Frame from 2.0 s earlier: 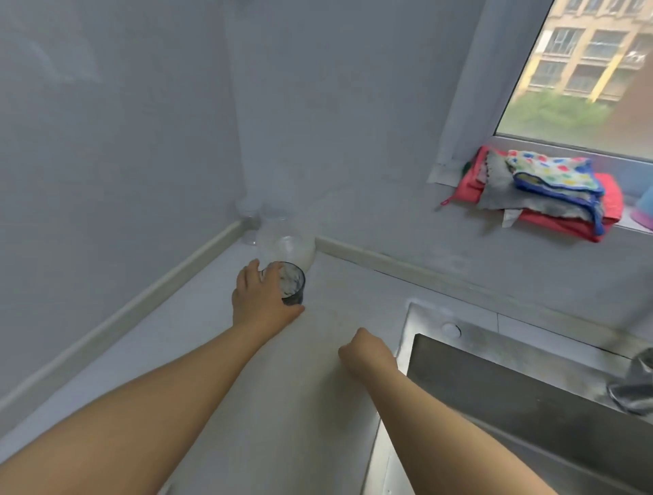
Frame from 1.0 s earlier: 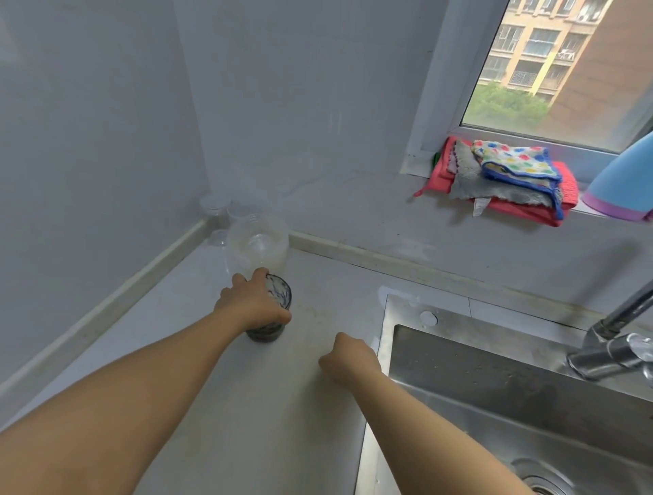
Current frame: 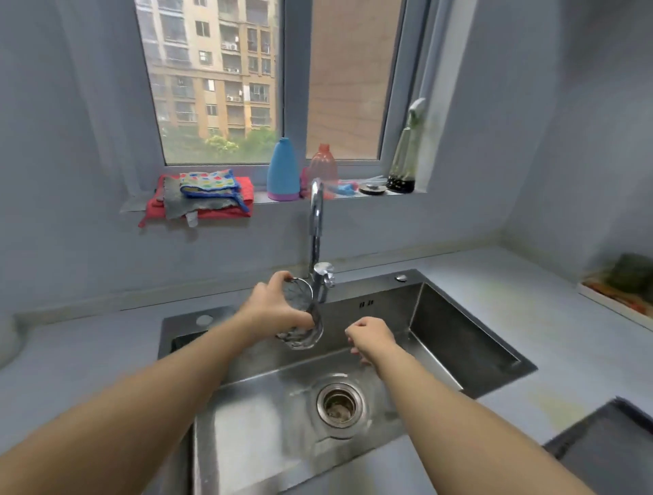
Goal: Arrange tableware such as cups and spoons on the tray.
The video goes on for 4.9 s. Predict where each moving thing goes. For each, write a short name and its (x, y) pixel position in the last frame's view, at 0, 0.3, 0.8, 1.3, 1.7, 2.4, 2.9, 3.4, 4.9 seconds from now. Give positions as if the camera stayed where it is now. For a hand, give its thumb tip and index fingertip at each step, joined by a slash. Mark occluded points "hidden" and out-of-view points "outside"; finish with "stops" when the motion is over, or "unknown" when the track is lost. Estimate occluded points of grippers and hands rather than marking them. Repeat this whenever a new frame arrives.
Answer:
clear gray glass cup: (300, 314) (497, 341) outside outside outside outside outside outside outside
left hand: (311, 320)/(295, 278) (504, 347)/(464, 298) outside outside outside outside outside outside unknown
right hand: (350, 331)/(345, 335) (527, 366)/(522, 368) outside outside outside outside outside outside unknown

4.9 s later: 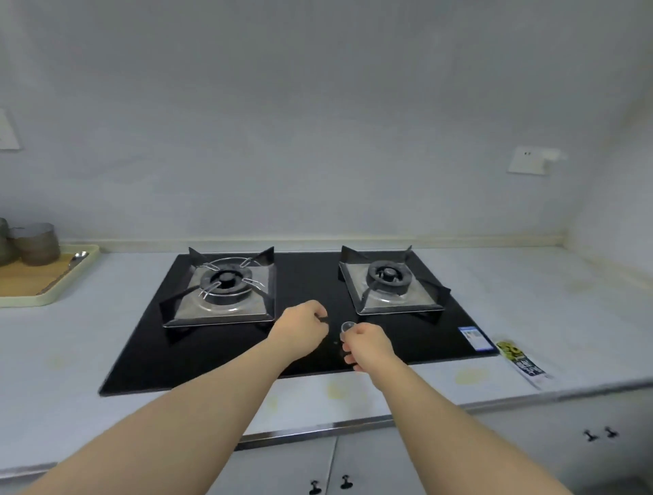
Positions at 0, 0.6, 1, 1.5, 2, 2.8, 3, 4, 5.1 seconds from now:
black and green snack packet: (522, 362) (522, 362) (522, 362) (521, 361) (525, 358) (534, 364) (523, 357) (174, 406) outside
left hand: (322, 320)/(325, 311) (482, 328)/(484, 324) (518, 347)/(520, 347) (555, 384)/(534, 358) (542, 375)/(528, 367) (535, 357)/(525, 357) (522, 356)/(508, 350) (161, 413)/(163, 421) outside
right hand: (348, 334)/(340, 339) (517, 346)/(508, 350) (565, 363)/(555, 361) (553, 372)/(547, 354) (550, 367)/(568, 370) (544, 372)/(536, 375) (536, 363)/(528, 364) (224, 394)/(220, 398) outside

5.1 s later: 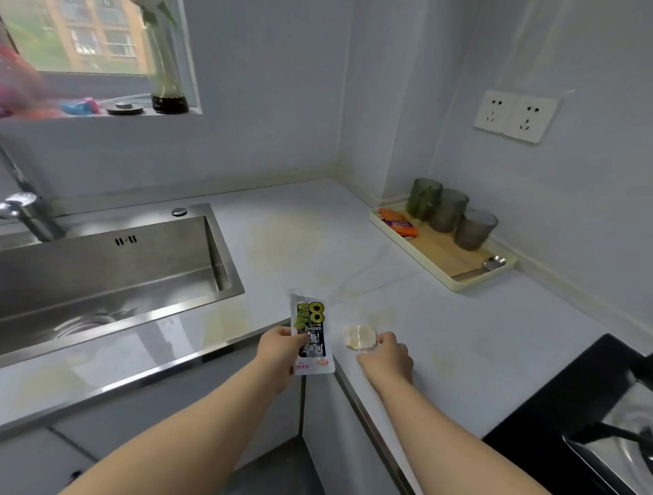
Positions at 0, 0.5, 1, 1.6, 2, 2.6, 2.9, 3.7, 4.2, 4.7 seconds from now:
black and green snack packet: (311, 334) (323, 314) (304, 319) (297, 334) (278, 325) outside outside hidden hidden hidden
small pale wrapper scrap: (360, 337) (349, 328) (346, 330) (342, 333) (285, 313) outside outside hidden hidden hidden
left hand: (306, 338)/(305, 336) (311, 324)/(317, 314) (308, 322)/(310, 314) (294, 339)/(296, 332) (273, 316)/(283, 317) outside outside unknown
right hand: (367, 351)/(374, 343) (347, 306)/(341, 314) (350, 324)/(351, 317) (357, 330)/(350, 333) (306, 316)/(298, 316) (60, 373)/(40, 380) outside outside outside unknown

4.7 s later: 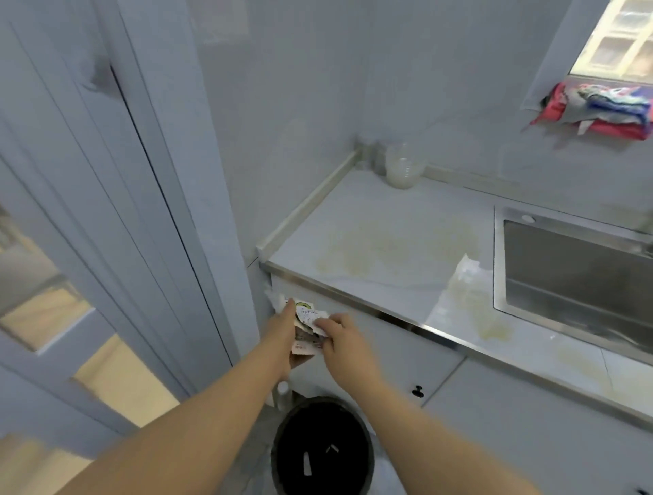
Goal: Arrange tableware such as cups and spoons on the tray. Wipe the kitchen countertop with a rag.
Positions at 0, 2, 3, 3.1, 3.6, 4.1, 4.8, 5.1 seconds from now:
left hand: (297, 305)/(312, 316) (331, 401)/(334, 407) (556, 228)/(547, 225) (639, 230)/(625, 221) outside outside (612, 101)/(589, 93) (594, 92)/(577, 100)
right hand: (325, 332)/(313, 314) (348, 407)/(341, 409) (599, 256)/(588, 250) outside outside outside (645, 122)/(642, 121) (639, 134)/(637, 132)

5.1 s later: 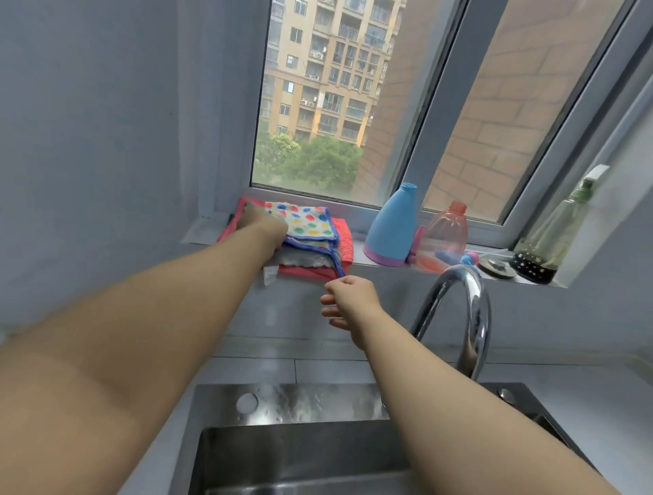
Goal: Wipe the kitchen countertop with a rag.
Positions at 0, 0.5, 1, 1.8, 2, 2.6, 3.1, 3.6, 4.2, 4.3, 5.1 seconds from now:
polka-dot rag with blue trim: (303, 226) (342, 245) outside hidden hidden hidden hidden hidden outside outside outside
left hand: (277, 218)/(265, 223) (326, 189)/(345, 200) outside unknown
right hand: (330, 288)/(325, 290) (380, 274)/(365, 285) outside unknown

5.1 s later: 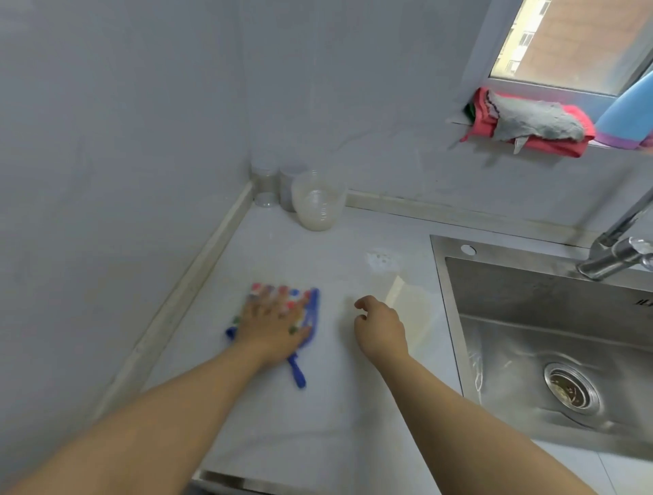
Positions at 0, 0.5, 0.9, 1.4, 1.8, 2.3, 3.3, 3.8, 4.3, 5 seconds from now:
polka-dot rag with blue trim: (276, 315) (261, 294) (292, 290) (338, 285) (345, 266) (378, 256) (414, 305) (411, 345) (392, 351) (314, 430)
left hand: (306, 324)/(302, 289) (294, 297)/(282, 270) (324, 292)/(310, 265) (370, 293)/(361, 265) (374, 272)/(364, 248) (408, 264)/(400, 242) (441, 318)/(442, 291) (437, 368)/(446, 335) (421, 365)/(422, 329) (346, 454)/(353, 401)
right hand: (368, 315)/(359, 298) (413, 322)/(408, 301) (427, 318)/(424, 299) (465, 330)/(458, 325) (463, 302)/(447, 297) (461, 297)/(446, 296) (488, 336)/(459, 312) (478, 373)/(451, 345) (481, 381)/(454, 356) (448, 441)/(447, 383)

